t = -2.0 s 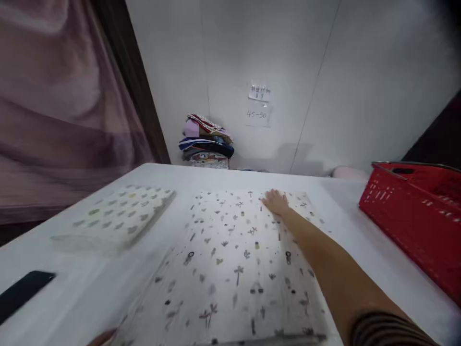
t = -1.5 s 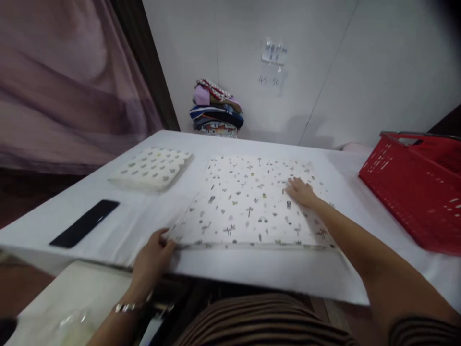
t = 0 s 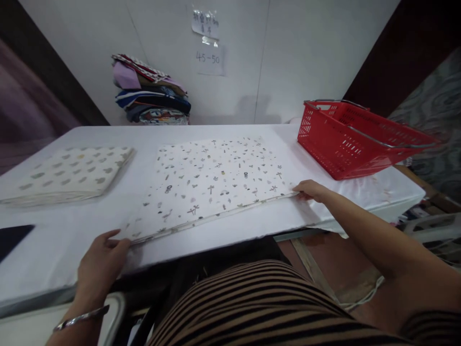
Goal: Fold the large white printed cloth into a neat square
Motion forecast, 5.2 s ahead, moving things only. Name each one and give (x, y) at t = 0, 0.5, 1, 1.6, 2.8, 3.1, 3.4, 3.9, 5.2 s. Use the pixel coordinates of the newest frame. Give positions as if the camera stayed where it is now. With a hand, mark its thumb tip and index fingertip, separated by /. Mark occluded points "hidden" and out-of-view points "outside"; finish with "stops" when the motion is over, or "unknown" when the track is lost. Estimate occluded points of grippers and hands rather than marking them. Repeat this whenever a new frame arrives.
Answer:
left hand: (126, 238)/(121, 234) (139, 240)/(131, 235) (214, 217)/(214, 217) (217, 213)/(217, 216) (222, 219)/(219, 220) (217, 221)/(222, 216) (214, 218)/(221, 212) (221, 213)/(224, 211) (223, 216)/(226, 215)

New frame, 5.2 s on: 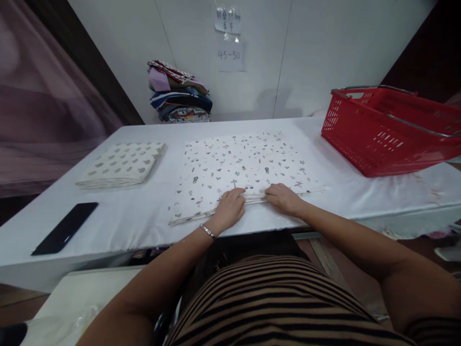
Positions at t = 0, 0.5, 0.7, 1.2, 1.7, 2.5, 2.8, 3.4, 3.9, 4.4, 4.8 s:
left hand: (242, 205)/(245, 205) (251, 202)/(253, 197) (252, 200)/(253, 200) (253, 201)/(254, 202) (254, 204)/(255, 202) (253, 202)/(254, 203) (252, 202)/(255, 203) (252, 202)/(257, 200) (258, 206)/(262, 206) (262, 205)/(263, 203) (241, 206)/(246, 204)
right hand: (269, 200)/(267, 202) (270, 202)/(268, 204) (270, 202)/(268, 204) (272, 202)/(267, 204) (271, 200)/(267, 202) (286, 198)/(283, 200) (308, 194)/(304, 194) unknown

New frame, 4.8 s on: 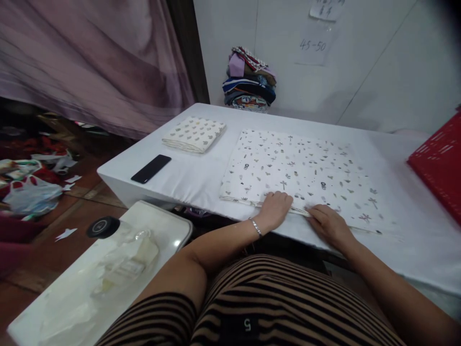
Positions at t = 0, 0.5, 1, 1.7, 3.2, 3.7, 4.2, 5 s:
left hand: (282, 204)/(288, 204) (231, 197)/(240, 192) (255, 200)/(253, 200) (252, 203)/(252, 202) (257, 208)/(257, 206) (255, 199)/(258, 198) (262, 206)/(260, 205) (258, 202)/(262, 204)
right hand: (310, 217)/(305, 214) (309, 217)/(305, 216) (283, 210)/(282, 208) (285, 212)/(282, 213) (283, 215)/(282, 215) (280, 212)/(279, 208) (276, 204)/(276, 204) (272, 212)/(270, 202)

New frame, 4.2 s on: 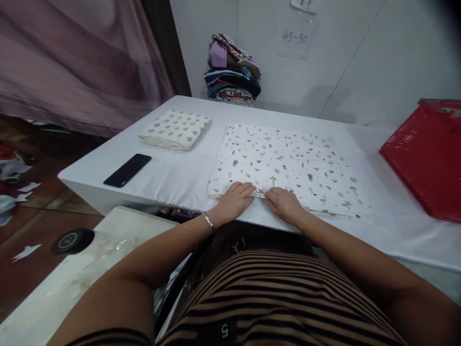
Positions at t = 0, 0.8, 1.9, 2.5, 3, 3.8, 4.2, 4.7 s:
large white printed cloth: (287, 164) (287, 165) (285, 166) (283, 168) (279, 166) stops
left hand: (253, 202)/(251, 201) (248, 199)/(253, 200) (244, 203)/(246, 203) (217, 191)/(224, 190) (216, 196)/(228, 192) (245, 200)/(246, 201) stops
right hand: (267, 199)/(267, 199) (263, 207)/(261, 197) (256, 205)/(253, 201) (257, 205)/(251, 200) (251, 203)/(247, 200) (315, 211)/(308, 207) (315, 206)/(309, 206) (317, 212)/(311, 211)

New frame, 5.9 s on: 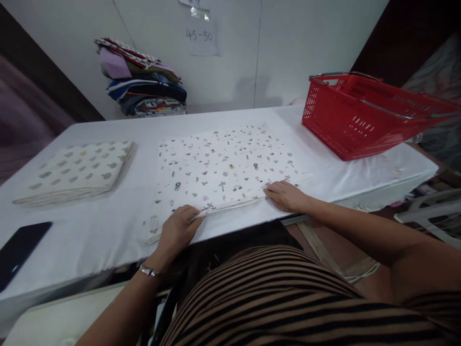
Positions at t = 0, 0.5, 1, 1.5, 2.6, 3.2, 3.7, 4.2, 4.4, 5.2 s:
left hand: (201, 216)/(200, 218) (203, 214)/(202, 215) (221, 213)/(231, 207) (239, 213)/(236, 211) (242, 214)/(240, 209) (233, 210)/(239, 206) (239, 210)/(242, 209) (241, 207)/(244, 207) (241, 208)/(244, 207) (247, 205)/(249, 206)
right hand: (270, 198)/(266, 195) (275, 190)/(267, 190) (278, 190)/(270, 191) unknown

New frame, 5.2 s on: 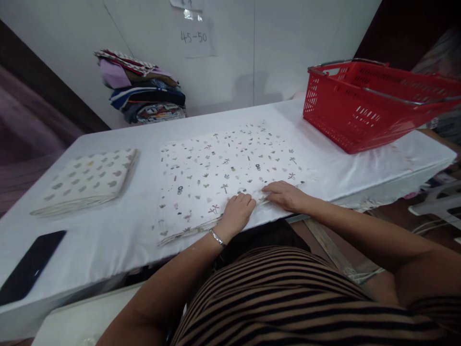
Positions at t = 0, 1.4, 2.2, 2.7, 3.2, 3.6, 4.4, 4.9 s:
left hand: (249, 205)/(251, 206) (247, 204)/(249, 204) (246, 206)/(250, 207) (248, 207)/(253, 207) (250, 207)/(255, 208) (251, 204)/(253, 204) (193, 226)/(199, 221) (165, 237)/(174, 227)
right hand: (271, 199)/(267, 203) (315, 174)/(309, 172) (311, 170)/(313, 167) (317, 173)/(313, 172) (315, 177)/(311, 179) (259, 202)/(251, 200) (262, 205)/(259, 204) (260, 202)/(255, 203)

